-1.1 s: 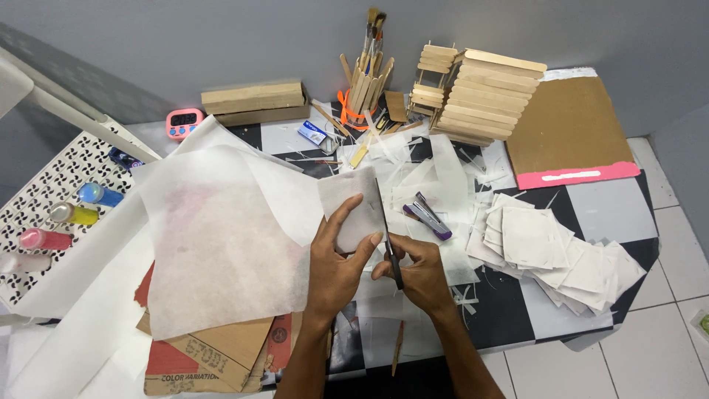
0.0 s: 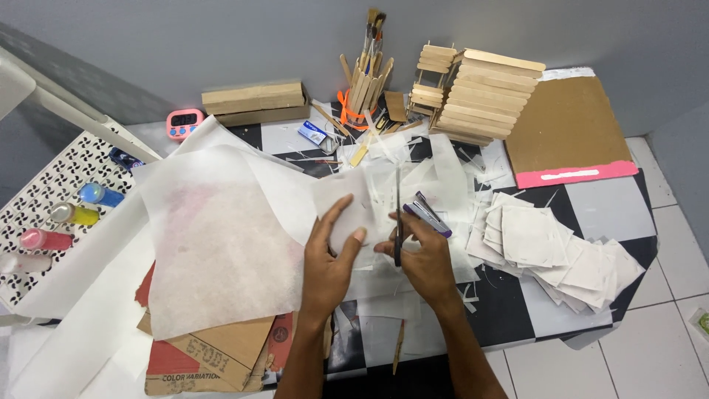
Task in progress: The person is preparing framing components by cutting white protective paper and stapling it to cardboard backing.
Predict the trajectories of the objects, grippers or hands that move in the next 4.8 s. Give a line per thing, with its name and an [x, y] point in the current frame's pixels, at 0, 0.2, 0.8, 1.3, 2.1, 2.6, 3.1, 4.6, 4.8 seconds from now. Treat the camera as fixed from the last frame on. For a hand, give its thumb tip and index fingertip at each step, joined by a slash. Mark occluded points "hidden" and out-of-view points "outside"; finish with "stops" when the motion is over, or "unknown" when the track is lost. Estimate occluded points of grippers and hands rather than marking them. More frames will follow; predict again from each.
small white paper-covered card: [341, 206] [338, 205] [365, 207] [366, 211] [346, 197] [366, 164] [379, 115] [376, 129] [371, 130]
black-handled scissors: [398, 227] [387, 236] [369, 239] stops
purple stapler: [429, 215] [429, 215] [429, 215] [429, 215] [420, 210] [393, 233] [397, 192] [391, 182] [389, 182]
left hand: [362, 233]/[349, 195] [348, 225]/[324, 188] [370, 233]/[332, 189] [356, 228]/[324, 195] [329, 212]/[312, 205] [370, 198]/[347, 191] [380, 148]/[358, 142] [390, 171]/[355, 144] [382, 163]/[363, 144]
right hand: [372, 248]/[390, 218] [382, 256]/[393, 207] [392, 237]/[393, 205] [397, 234]/[394, 206] [420, 229]/[428, 202] [397, 235]/[387, 213] [399, 193]/[388, 172] [387, 190]/[384, 174] [390, 191]/[385, 177]

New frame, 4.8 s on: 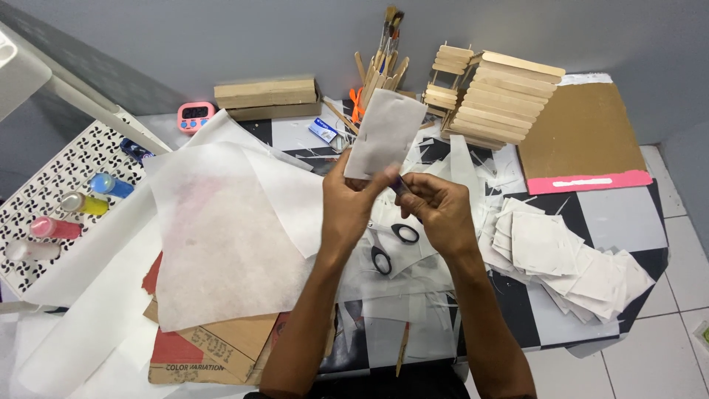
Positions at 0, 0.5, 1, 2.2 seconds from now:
small white paper-covered card: [385, 135] [357, 95] [357, 131] [352, 159]
purple stapler: [400, 187] [393, 188] [390, 196] [386, 209]
left hand: [396, 169]/[376, 148] [368, 127]/[354, 106] [374, 155]/[354, 134] [343, 152]/[337, 143]
right hand: [400, 197]/[396, 182] [394, 192]/[388, 171] [389, 197]/[381, 179] [385, 210]/[379, 193]

